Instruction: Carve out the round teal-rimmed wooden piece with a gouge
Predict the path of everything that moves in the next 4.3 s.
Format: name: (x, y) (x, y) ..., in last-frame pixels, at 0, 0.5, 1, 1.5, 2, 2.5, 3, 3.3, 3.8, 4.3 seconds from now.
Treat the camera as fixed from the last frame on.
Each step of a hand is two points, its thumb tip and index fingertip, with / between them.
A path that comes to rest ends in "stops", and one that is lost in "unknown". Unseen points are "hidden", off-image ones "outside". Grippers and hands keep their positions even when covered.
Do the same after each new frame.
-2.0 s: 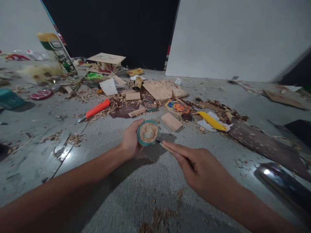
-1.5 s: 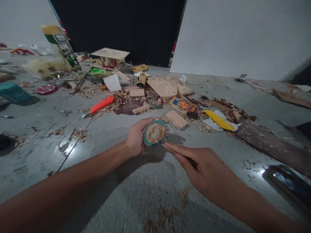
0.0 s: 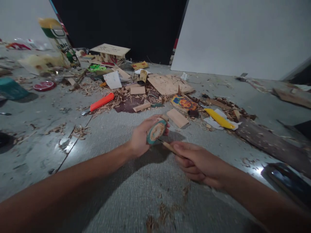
round teal-rimmed wooden piece: (156, 131) (154, 129) (154, 130) (158, 134) (165, 122) (154, 128) (166, 144) (154, 125) (166, 107) (172, 116)
wooden-handled gouge: (169, 146) (169, 141) (167, 140) (165, 148) (165, 145) (168, 141) (179, 169) (181, 159) hidden hidden
left hand: (159, 119)/(165, 120) (153, 116)/(161, 116) (155, 116)/(161, 117) (162, 122)/(169, 122) (172, 122)/(178, 125) (157, 110)/(163, 112) (180, 125)/(194, 127) (152, 104)/(166, 104) (156, 83)/(179, 79) (164, 89)/(191, 84)
right hand: (172, 147)/(167, 150) (171, 146)/(179, 145) (171, 146)/(179, 149) (166, 149)/(180, 168) (166, 148)/(177, 168) (173, 146)/(177, 152) (176, 164)/(205, 194) (176, 153)/(179, 172) unknown

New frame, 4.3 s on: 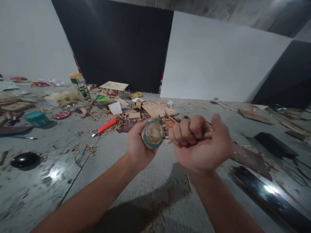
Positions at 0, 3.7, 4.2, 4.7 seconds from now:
round teal-rimmed wooden piece: (153, 134) (160, 141) (156, 137) (160, 137)
wooden-handled gouge: (194, 136) hidden hidden (280, 121)
left hand: (149, 120)/(159, 119) (157, 124)/(170, 125) (153, 123)/(163, 123) (156, 122)/(170, 122)
right hand: (222, 107)/(203, 141) (260, 198)/(264, 194) (258, 191)/(270, 193) unknown

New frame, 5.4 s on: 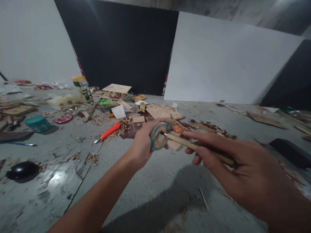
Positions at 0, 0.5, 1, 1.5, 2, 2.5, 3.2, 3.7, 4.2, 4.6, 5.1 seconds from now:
round teal-rimmed wooden piece: (160, 137) (162, 138) (163, 143) (162, 143) (165, 150) (162, 152) (162, 152) (162, 154) (162, 150) stops
wooden-handled gouge: (194, 148) (179, 143) (181, 153) (184, 151) (188, 151) (188, 153) (186, 152) (183, 153) (185, 151) (185, 154) (187, 148)
left hand: (161, 121)/(175, 123) (167, 122)/(174, 126) (169, 130)/(176, 135) (164, 127)/(177, 133) (167, 133)/(182, 145) (167, 132)/(183, 145) (162, 134)/(182, 149) (164, 137)/(182, 150) (165, 130)/(180, 146) (165, 132)/(179, 143) (163, 128)/(183, 139)
right hand: (197, 150)/(182, 138) (180, 142)/(169, 134) (181, 153)/(168, 147) (186, 151)/(173, 143) (188, 151)/(176, 147) (186, 153)/(176, 149) (188, 152)/(177, 150) (182, 152)/(175, 153) (187, 152)/(177, 149) (189, 155)/(177, 152) (192, 153)/(180, 147)

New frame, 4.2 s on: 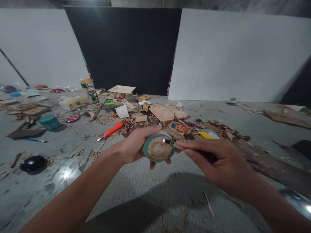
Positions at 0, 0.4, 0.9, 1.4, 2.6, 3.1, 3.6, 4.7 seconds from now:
round teal-rimmed wooden piece: (159, 147) (159, 145) (159, 145) (160, 147) (159, 153) (158, 157) (156, 158) (160, 144)
wooden-handled gouge: (183, 148) (183, 152) (185, 145) (183, 144) (181, 151) (178, 154) (176, 156) (179, 153)
left hand: (163, 126)/(178, 144) (162, 128)/(177, 140) (160, 124)/(181, 136) (161, 124)/(184, 138) (165, 130)/(183, 149) (166, 136)/(181, 158) (168, 140)/(179, 159) (163, 126)/(176, 138)
right hand: (186, 149)/(175, 146) (187, 152)/(174, 149) (190, 150)/(177, 144) (189, 150)/(177, 143) (186, 151)/(173, 149) (182, 155)/(171, 153) (179, 157)/(169, 156) (183, 155)/(171, 150)

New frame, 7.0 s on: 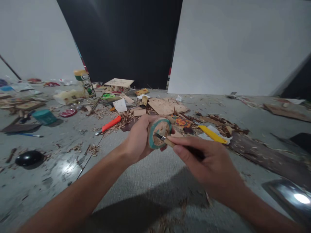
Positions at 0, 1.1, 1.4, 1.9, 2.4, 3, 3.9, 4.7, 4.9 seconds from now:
round teal-rimmed wooden piece: (160, 133) (162, 136) (160, 134) (158, 139) (159, 138) (157, 135) (158, 134) (153, 127) (153, 126)
wooden-handled gouge: (175, 146) (179, 149) (175, 146) (175, 146) (179, 143) (174, 147) (174, 149) (185, 146) (178, 146)
left hand: (160, 120)/(176, 125) (162, 123)/(173, 126) (161, 124)/(167, 126) (164, 128)/(165, 142) (159, 123)/(170, 135) (158, 120)/(170, 130) (157, 121)/(171, 125) (148, 110)/(165, 113) (146, 109)/(163, 111)
right hand: (173, 149)/(164, 143) (181, 149)/(169, 146) (176, 147)/(167, 145) (182, 149)/(169, 146) (184, 148)/(171, 141) (182, 152)/(165, 142) (177, 149)/(163, 141) (184, 153)/(167, 139) (183, 149)/(165, 137)

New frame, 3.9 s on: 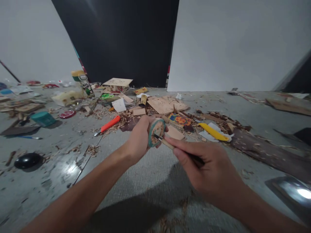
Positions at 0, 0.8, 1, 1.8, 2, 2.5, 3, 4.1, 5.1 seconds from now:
round teal-rimmed wooden piece: (156, 133) (151, 126) (151, 125) (148, 124) (146, 125) (142, 124) (142, 125) (141, 120) (144, 126)
wooden-handled gouge: (173, 148) (184, 144) (177, 145) (172, 156) (171, 157) (172, 158) (171, 158) (176, 151) (173, 158)
left hand: (155, 120)/(169, 123) (146, 108)/(163, 111) (144, 108)/(161, 109) (144, 111)/(162, 107) (142, 114)/(158, 104) (139, 114)/(154, 101) (135, 117)/(155, 104) (138, 111)/(153, 95) (136, 119)/(158, 105)
right hand: (176, 148)/(162, 140) (183, 151)/(166, 138) (182, 148)/(164, 136) (179, 159)/(158, 147) (180, 161)/(157, 148) (181, 163)/(157, 149) (176, 163)/(156, 148) (180, 150)/(163, 141) (177, 156)/(159, 148)

